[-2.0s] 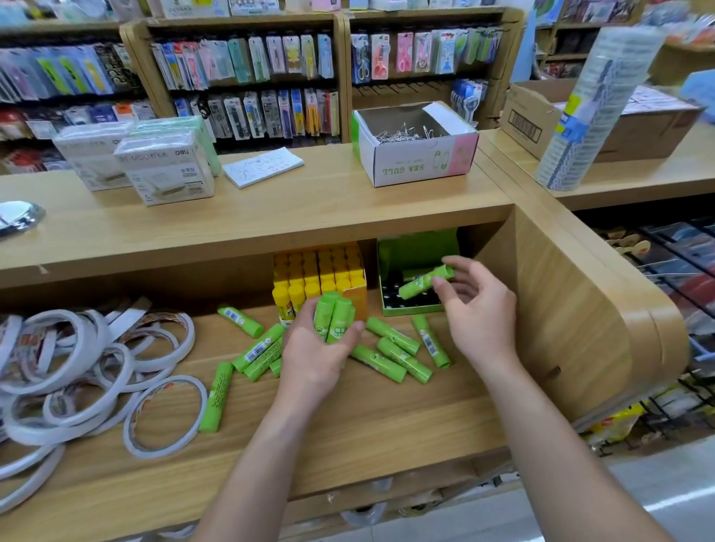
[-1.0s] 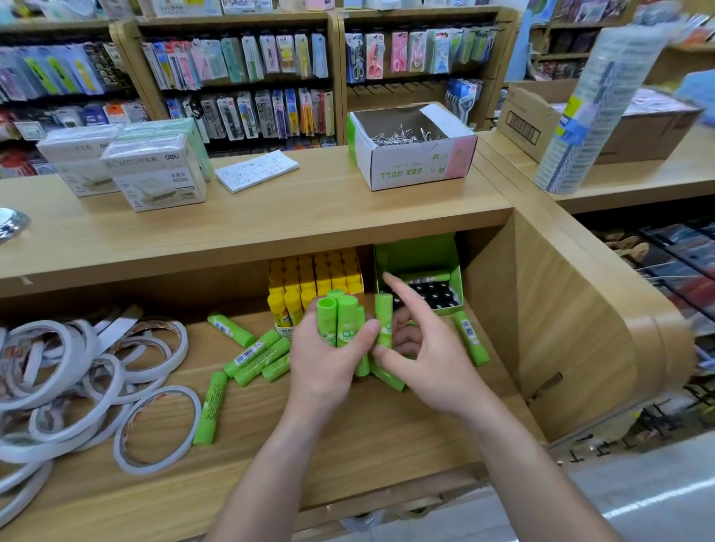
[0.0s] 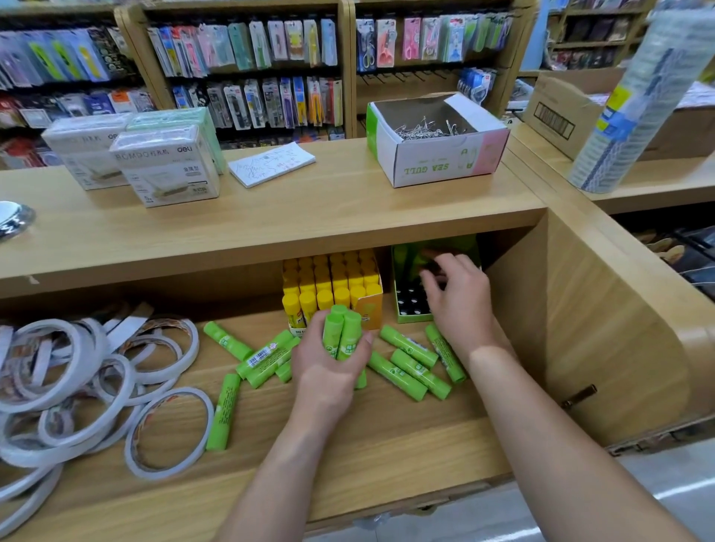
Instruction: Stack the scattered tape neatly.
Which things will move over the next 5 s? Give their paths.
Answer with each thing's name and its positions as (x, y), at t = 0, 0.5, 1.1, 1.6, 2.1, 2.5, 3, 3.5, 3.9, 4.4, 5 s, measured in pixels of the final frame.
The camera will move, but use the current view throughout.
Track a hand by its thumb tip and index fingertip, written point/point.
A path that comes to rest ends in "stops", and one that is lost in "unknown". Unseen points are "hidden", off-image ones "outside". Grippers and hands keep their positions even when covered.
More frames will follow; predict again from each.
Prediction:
bunch of green glue sticks: (342, 331) (343, 332) (343, 334) (344, 332) (344, 332) (347, 331) (349, 324) (349, 319) (363, 323) (366, 335) (366, 335)
green glue stick: hidden hidden (435, 292) (475, 294) (447, 311) (443, 277) (438, 270) (428, 262) stops
green glue stick: hidden hidden hidden hidden hidden hidden hidden hidden hidden (422, 335) (465, 279)
left hand: (371, 335)/(352, 324) (371, 335)/(348, 320) (373, 334)/(351, 323) (373, 335)/(352, 324) (374, 333)/(348, 318) (375, 333)/(352, 316) (388, 323)/(348, 306) (393, 326)/(362, 308) (401, 335)/(382, 319) (411, 349)/(398, 338) (399, 339)/(374, 328)
right hand: (427, 272)/(427, 265) (416, 291)/(426, 274) (431, 291)/(425, 275) (480, 279)/(473, 270) (441, 314)/(454, 310) (452, 278)/(451, 260) (439, 269)/(443, 257) (439, 273)/(441, 268) (404, 356)/(403, 308) (410, 355)/(422, 324) (478, 280)/(483, 268)

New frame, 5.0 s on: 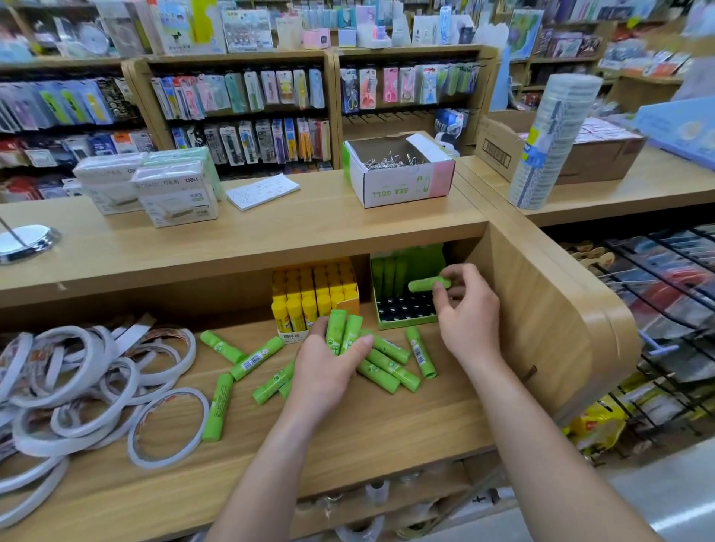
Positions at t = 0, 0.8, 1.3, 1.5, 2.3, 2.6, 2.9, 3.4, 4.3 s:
bunch of green glue sticks: (343, 332) (337, 322) (345, 319) (354, 323) (347, 320) (346, 318) (352, 324) (346, 325) hidden
green glue stick: (429, 284) (417, 272) (411, 274) stops
green glue stick: hidden hidden hidden (376, 328) (432, 298) (433, 277) (433, 274) (424, 271) (422, 272)
green glue stick: hidden hidden hidden hidden hidden hidden hidden (358, 321) (409, 323)
left hand: (372, 335)/(350, 325) (363, 323)/(345, 317) (367, 321)/(352, 311) (382, 331)/(377, 323) (364, 322)/(369, 318) (358, 324)/(359, 316) (364, 331)/(352, 316) (360, 330)/(359, 320) (404, 332)/(409, 324)
right hand: (439, 284)/(443, 274) (424, 283)/(426, 277) (411, 299)/(420, 265) (392, 322)/(383, 309) (439, 295)/(446, 280) (441, 275)/(443, 262) (435, 276)/(439, 266) (427, 279)/(431, 273) (414, 324)/(415, 312)

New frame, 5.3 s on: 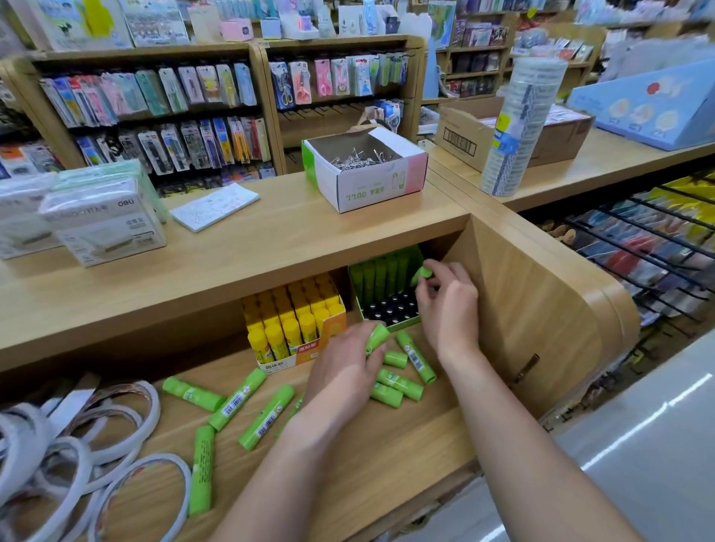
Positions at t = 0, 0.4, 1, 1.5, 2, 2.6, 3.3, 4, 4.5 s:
green glue stick: (377, 338) (376, 340) (373, 337) (379, 333) (378, 348) (373, 360) (387, 299) (367, 297) (367, 300)
green glue stick: (237, 399) (237, 399) (237, 399) (237, 399) (246, 387) (243, 400) (254, 414) hidden hidden
green glue stick: (266, 417) (266, 417) (266, 417) (266, 417) (275, 408) (292, 408) (313, 386) (301, 383) (300, 392)
left hand: (385, 339)/(381, 317) (385, 341)/(381, 317) (382, 340)/(379, 317) (386, 335)/(387, 311) (288, 408)/(264, 394) (312, 424)/(285, 386) (332, 387)/(305, 362) (305, 401)/(286, 385) (306, 396)/(276, 360)
right hand: (421, 279)/(422, 262) (422, 278)/(423, 266) (416, 286)/(419, 267) (396, 331)/(385, 311) (377, 339)/(372, 320) (362, 356)/(346, 337) (390, 296)/(383, 278) (370, 291)/(368, 282) (409, 343)/(398, 318)

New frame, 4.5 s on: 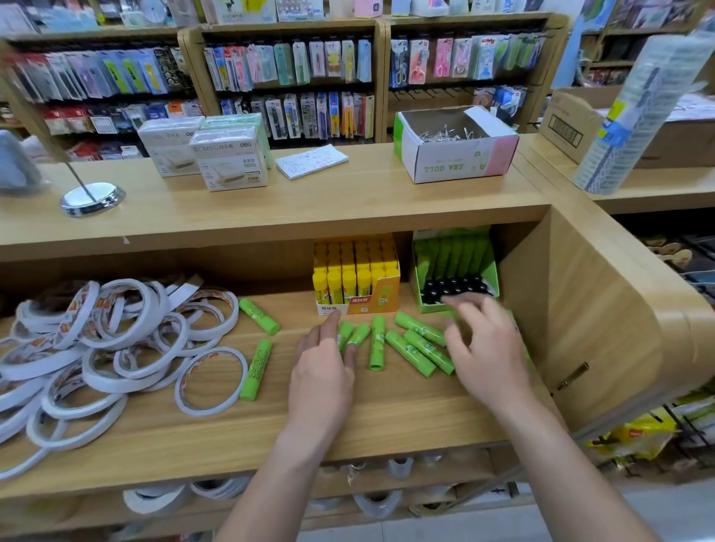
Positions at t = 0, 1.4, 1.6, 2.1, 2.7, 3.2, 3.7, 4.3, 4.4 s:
green glue stick: (420, 329) (406, 335) (408, 335) (403, 334) (401, 333) hidden hidden hidden hidden
green glue stick: (429, 352) (401, 364) (400, 359) (392, 350) (389, 345) hidden hidden hidden hidden
green glue stick: (410, 353) (394, 408) (395, 402) (382, 370) (383, 362) (365, 371) (364, 412) stops
green glue stick: hidden (430, 353) (430, 353) (417, 339) (417, 338) (382, 342) (376, 329) (382, 337) (385, 337)
green glue stick: (378, 342) (375, 339) (372, 337) (361, 344) (356, 344) hidden hidden hidden hidden
bunch of green glue sticks: hidden hidden hidden hidden hidden (344, 335) (348, 328) (308, 330) (306, 331)
left hand: (348, 339)/(330, 302) (373, 348)/(350, 314) (373, 345)/(354, 314) (365, 351)/(318, 319) (377, 344)/(320, 302) (356, 335)/(320, 308) (348, 328)/(332, 307) (318, 323)/(306, 306) (314, 324)/(307, 308)
right hand: (452, 319)/(448, 294) (389, 419)/(398, 339) (391, 412)/(390, 351) (402, 361)/(409, 317) (393, 387)/(397, 323) (364, 378)/(370, 318) (363, 368)/(365, 314) (370, 343)/(368, 316) (356, 333)/(351, 311)

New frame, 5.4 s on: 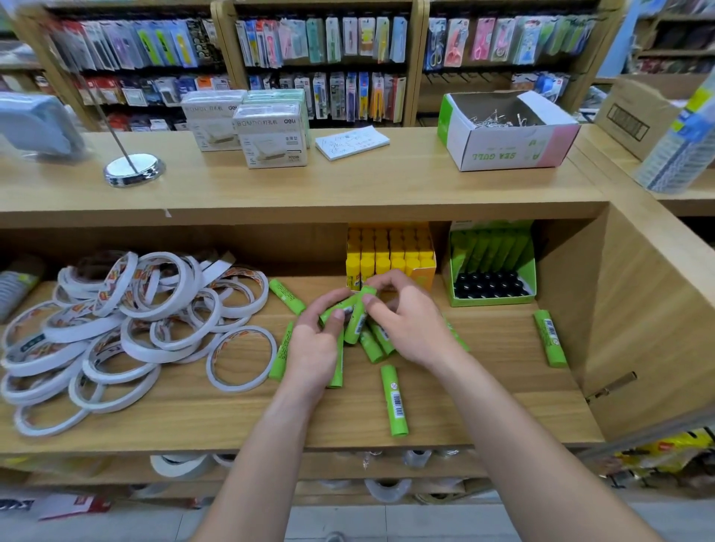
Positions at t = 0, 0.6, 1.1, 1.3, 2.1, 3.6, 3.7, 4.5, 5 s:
bunch of green glue sticks: (350, 313) (361, 295) (391, 298) (383, 298) (341, 313) (369, 321) (370, 321) (370, 319) (381, 321)
green glue stick: hidden hidden hidden hidden hidden (396, 320) (397, 320) (401, 319) (415, 316)
left hand: (341, 312)/(353, 290) (350, 275)/(360, 250) (365, 297)/(364, 271) (372, 306)/(369, 279) (342, 307)/(351, 296) (361, 315)/(334, 292) (362, 315)/(337, 292) (389, 319)/(366, 299) (414, 328)/(376, 297)
right hand: (363, 296)/(369, 291) (351, 312)/(360, 316) (397, 290)/(391, 294) (386, 287)/(376, 279) (350, 311)/(359, 299) (392, 325)/(398, 298) (393, 324)/(400, 298) (394, 322)/(397, 296) (410, 327)/(410, 305)

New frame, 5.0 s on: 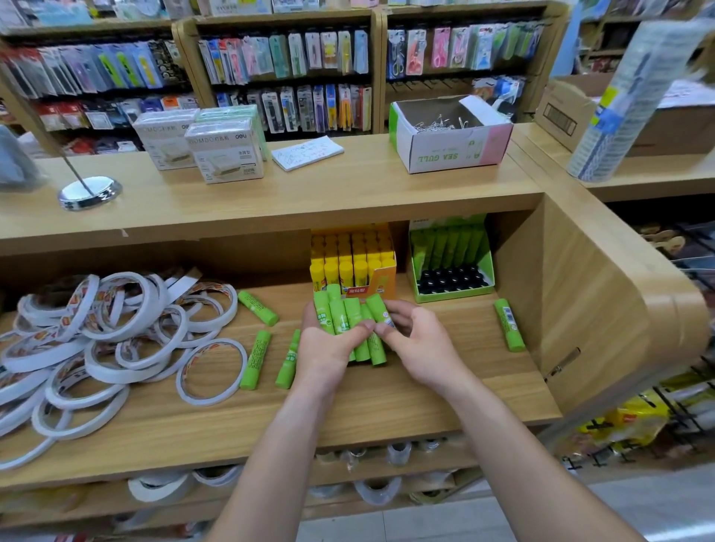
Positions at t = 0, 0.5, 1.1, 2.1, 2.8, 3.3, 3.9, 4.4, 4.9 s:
bunch of green glue sticks: (347, 322) (357, 319) (359, 321) (386, 314) (383, 313) (385, 313) (393, 312) (401, 314) (394, 312)
green glue stick: (381, 314) (448, 276) (431, 261) stops
green glue stick: hidden (381, 338) (383, 341) (414, 336) (447, 260) (442, 260) stops
green glue stick: hidden hidden hidden hidden (400, 323) (401, 325) (408, 325) (422, 330) (460, 258)
left hand: (378, 326)/(342, 300) (383, 329)/(348, 291) (384, 333)/(349, 290) (411, 333)/(386, 295) (411, 324)/(373, 282) (412, 328)/(381, 285) (418, 333)/(389, 285) (427, 333)/(404, 290) (422, 325)/(398, 289)
right hand: (376, 325)/(375, 304) (444, 274)/(454, 254) (433, 265)/(437, 244) (417, 314)/(410, 302) (453, 253)/(458, 241) (456, 263)/(453, 240) (435, 293)/(432, 277) (429, 303)/(430, 298) (465, 250)/(471, 239)

